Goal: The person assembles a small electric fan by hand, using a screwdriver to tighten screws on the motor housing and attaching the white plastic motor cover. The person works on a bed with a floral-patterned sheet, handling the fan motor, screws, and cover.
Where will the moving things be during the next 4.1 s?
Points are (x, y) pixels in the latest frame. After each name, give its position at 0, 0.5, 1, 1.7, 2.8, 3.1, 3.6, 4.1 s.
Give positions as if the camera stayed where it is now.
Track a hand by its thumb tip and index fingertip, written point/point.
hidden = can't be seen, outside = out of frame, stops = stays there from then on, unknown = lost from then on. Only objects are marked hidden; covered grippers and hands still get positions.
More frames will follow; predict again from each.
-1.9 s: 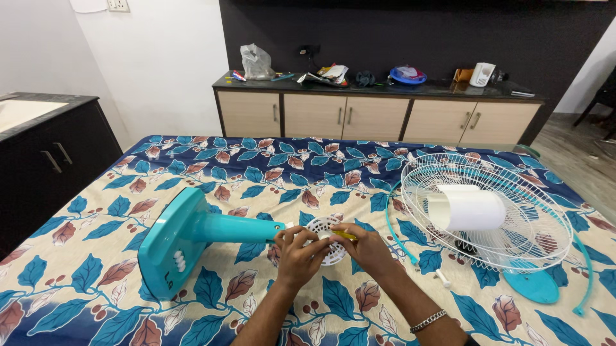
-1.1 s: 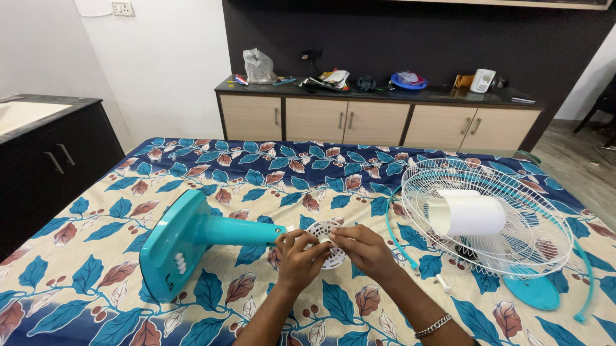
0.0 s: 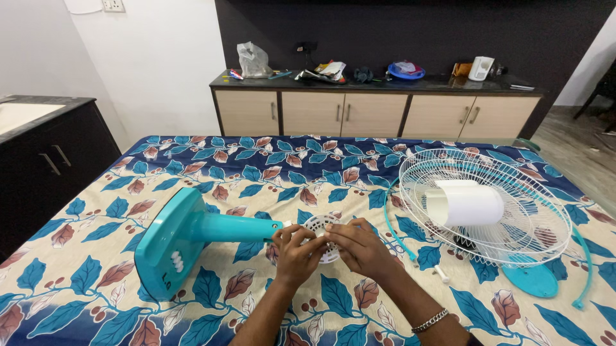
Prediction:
right hand: (338, 248)/(330, 237) (334, 250)/(326, 240) (330, 248)/(326, 239) (333, 245)/(329, 234) (332, 241)/(325, 234) (335, 248)/(331, 239) (339, 244)/(329, 227) (328, 241)/(324, 230)

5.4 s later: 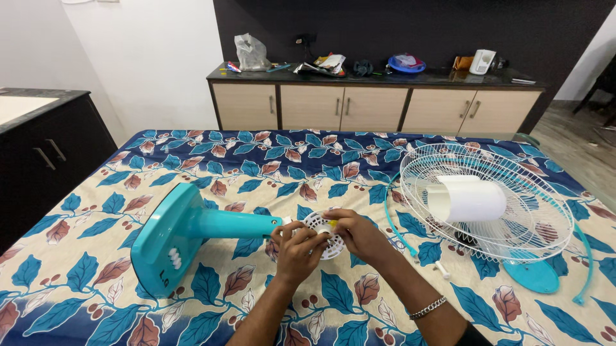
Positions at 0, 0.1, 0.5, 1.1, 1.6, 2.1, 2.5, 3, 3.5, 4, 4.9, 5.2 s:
yellow-handled screwdriver: (333, 224) (328, 226) (325, 226) (320, 226) (318, 227) (317, 228) (316, 229) (314, 228) (316, 229) (360, 238) (421, 250) (424, 258)
left hand: (326, 243)/(327, 236) (327, 244)/(327, 236) (325, 241)/(323, 237) (318, 237)/(316, 230) (319, 237)/(315, 233) (318, 238)/(315, 233) (317, 237)/(315, 234) (318, 240)/(315, 234) (317, 240)/(314, 235) (318, 239)/(314, 234) (321, 244)/(325, 236) (324, 247)/(326, 241)
right hand: (336, 230)/(335, 224) (333, 234)/(330, 225) (333, 238)/(319, 230) (326, 240)/(324, 232) (314, 232)/(309, 219) (321, 234)/(313, 225) (314, 234)/(317, 224) (329, 235)/(317, 228) (327, 234)/(317, 229) (324, 233)/(317, 227) (415, 256)/(415, 251) (414, 269)/(415, 262)

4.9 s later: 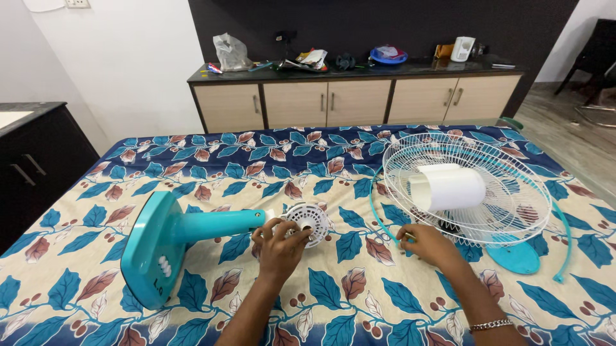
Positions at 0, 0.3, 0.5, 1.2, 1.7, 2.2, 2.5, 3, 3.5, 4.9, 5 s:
yellow-handled screwdriver: (405, 238) (409, 246) (408, 247) (366, 244) (335, 255) (334, 251) (335, 251) (340, 233) (333, 242) hidden hidden
left hand: (305, 241)/(309, 233) (309, 243)/(311, 237) (314, 250)/(314, 243) (288, 248)/(289, 218) (290, 245)/(283, 210) (291, 253)/(282, 210) (305, 233)/(306, 210) (312, 228)/(312, 213) (310, 227)/(311, 217) stops
right hand: (400, 245)/(400, 240) (399, 257)/(400, 250) (399, 255)/(400, 251) (355, 250)/(353, 249) (324, 225)/(314, 228) (323, 219)/(312, 223) (323, 218)/(312, 222) (323, 230)/(319, 228) (319, 241)/(321, 233) (313, 242)/(313, 232) (314, 243)/(314, 234)

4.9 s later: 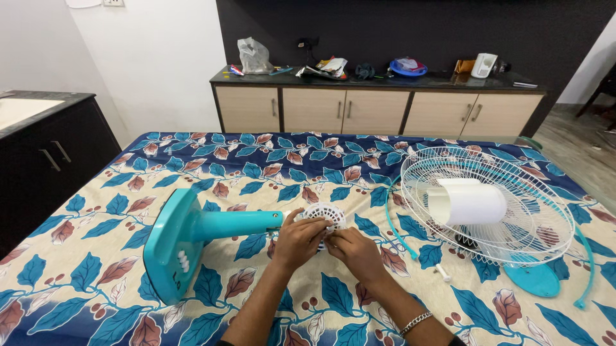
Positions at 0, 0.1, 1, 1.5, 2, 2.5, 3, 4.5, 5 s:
yellow-handled screwdriver: hidden hidden (341, 246) (341, 246) (341, 247) (341, 248) hidden (361, 240) (356, 245)
right hand: (328, 247)/(329, 237) (329, 249)/(329, 239) (325, 246)/(331, 237) (326, 247)/(329, 236) (326, 247)/(329, 236) (326, 245)/(330, 237) (327, 245)/(329, 236) (353, 243)/(348, 229) (353, 249)/(362, 240)

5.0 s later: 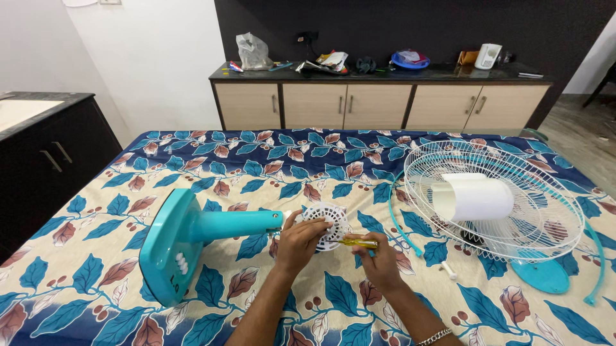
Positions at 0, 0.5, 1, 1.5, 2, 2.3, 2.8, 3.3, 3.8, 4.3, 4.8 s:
yellow-handled screwdriver: (358, 243) (353, 242) (339, 241) (329, 239) (333, 241) (331, 242) (331, 239) (331, 244) (333, 240) (331, 237) (332, 244)
right hand: (355, 247)/(365, 239) (352, 249)/(359, 239) (340, 248)/(342, 236) (333, 257)/(329, 241) (340, 253)/(335, 239) (337, 254)/(333, 239) (339, 254)/(332, 241) (334, 259)/(331, 249) (333, 255)/(333, 241) (335, 251)/(328, 239) (335, 261)/(331, 248)

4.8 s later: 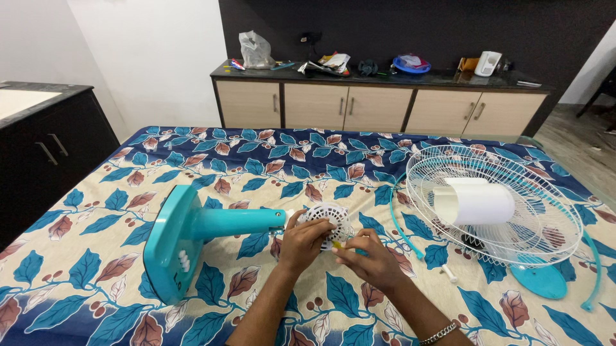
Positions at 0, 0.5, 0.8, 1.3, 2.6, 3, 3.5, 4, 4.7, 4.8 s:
right hand: (339, 262)/(336, 249) (345, 254)/(337, 245) (342, 256)/(335, 251) (341, 257)/(334, 250) (340, 258)/(335, 252) (340, 257)/(341, 246) (344, 262)/(339, 255) (337, 258)/(338, 251) (332, 258)/(348, 249) (332, 258)/(349, 250)

